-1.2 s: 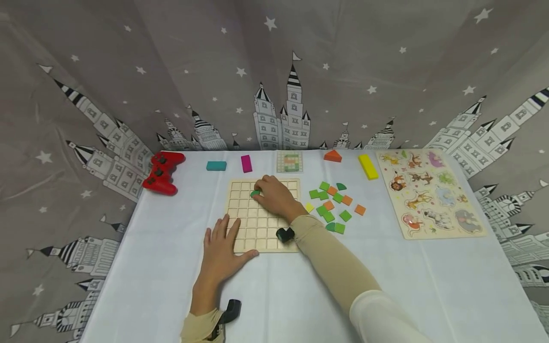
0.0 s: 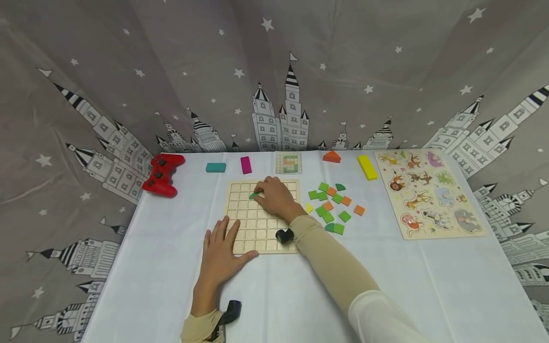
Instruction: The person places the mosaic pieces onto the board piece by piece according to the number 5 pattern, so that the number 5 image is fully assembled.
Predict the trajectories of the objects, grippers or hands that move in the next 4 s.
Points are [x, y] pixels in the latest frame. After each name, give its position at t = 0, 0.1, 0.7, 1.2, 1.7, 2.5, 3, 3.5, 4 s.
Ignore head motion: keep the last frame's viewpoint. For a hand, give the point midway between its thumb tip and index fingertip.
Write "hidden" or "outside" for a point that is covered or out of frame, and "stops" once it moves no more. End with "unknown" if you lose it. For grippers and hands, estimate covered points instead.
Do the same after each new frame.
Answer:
orange square tile: [359, 211] [359, 211] [359, 211] [362, 209] [374, 216] [367, 217] [323, 204] [259, 204] [253, 205]
right hand: [245, 195] [246, 195] [307, 204] [347, 208] [362, 214] [356, 216] [311, 204] [247, 204] [241, 204]

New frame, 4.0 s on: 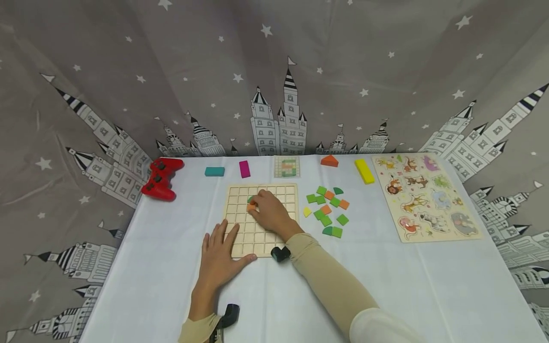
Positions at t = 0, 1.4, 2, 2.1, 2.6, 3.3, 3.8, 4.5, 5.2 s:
orange square tile: [344, 204] [344, 204] [344, 204] [344, 204] [344, 204] [291, 208] [251, 214] stops
right hand: [239, 207] [273, 201] [336, 205] [336, 206] [334, 205] [282, 207] [241, 215] stops

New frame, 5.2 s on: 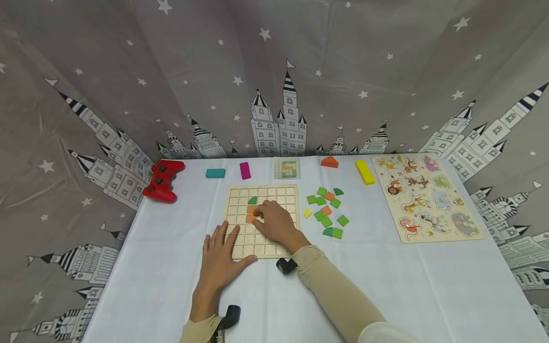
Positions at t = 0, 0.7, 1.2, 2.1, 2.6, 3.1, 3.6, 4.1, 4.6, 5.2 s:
orange square tile: [327, 211] [327, 211] [327, 211] [310, 208] [260, 215] stops
right hand: [244, 218] [302, 208] [316, 211] [298, 208] [251, 216] [251, 217] [253, 217] [266, 214] [320, 197] [321, 198]

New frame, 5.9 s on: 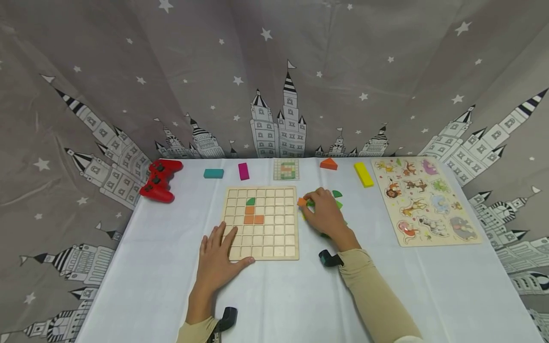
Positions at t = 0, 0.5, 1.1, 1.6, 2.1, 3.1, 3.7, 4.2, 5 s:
orange square tile: [302, 202] [269, 218] stops
light green square tile: [342, 223] [342, 223] [342, 223] [342, 223] [342, 223] [341, 222] [343, 220] [330, 213] [261, 200]
right hand: [292, 203] [260, 218] [258, 218] [258, 219] [262, 218] [333, 215] [334, 222] [317, 213] [251, 199]

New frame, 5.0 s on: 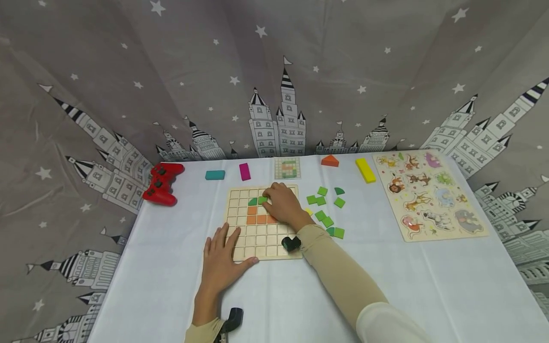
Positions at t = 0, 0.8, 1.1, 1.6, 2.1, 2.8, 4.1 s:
light green square tile: [340, 203] [340, 203] [340, 203] [339, 203] [339, 204] [298, 197] [272, 201]
right hand: [253, 199] [258, 199] [290, 198] [329, 204] [329, 205] [287, 198] [262, 200]

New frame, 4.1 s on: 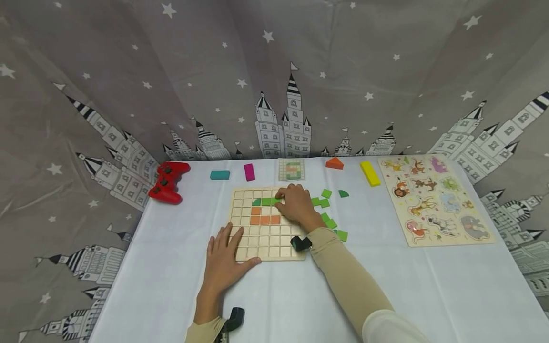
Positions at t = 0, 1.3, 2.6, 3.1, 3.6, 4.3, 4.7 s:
light green square tile: [327, 193] [326, 193] [285, 201] stops
right hand: [265, 201] [317, 193] [275, 200] [275, 200] [299, 203] [301, 214] [301, 216]

